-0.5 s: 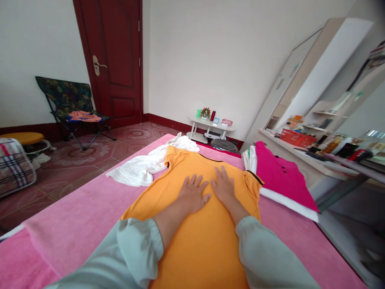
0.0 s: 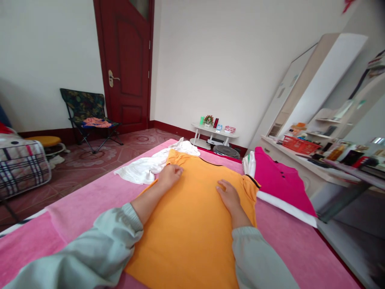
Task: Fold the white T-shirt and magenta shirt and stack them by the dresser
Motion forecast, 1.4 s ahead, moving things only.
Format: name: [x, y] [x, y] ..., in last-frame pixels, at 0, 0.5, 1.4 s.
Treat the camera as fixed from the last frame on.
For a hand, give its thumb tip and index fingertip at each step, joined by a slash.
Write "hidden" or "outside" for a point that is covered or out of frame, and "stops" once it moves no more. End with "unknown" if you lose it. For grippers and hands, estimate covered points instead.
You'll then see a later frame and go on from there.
left hand: [180, 172]/[181, 170] [173, 161]/[170, 162] [192, 180]/[197, 171]

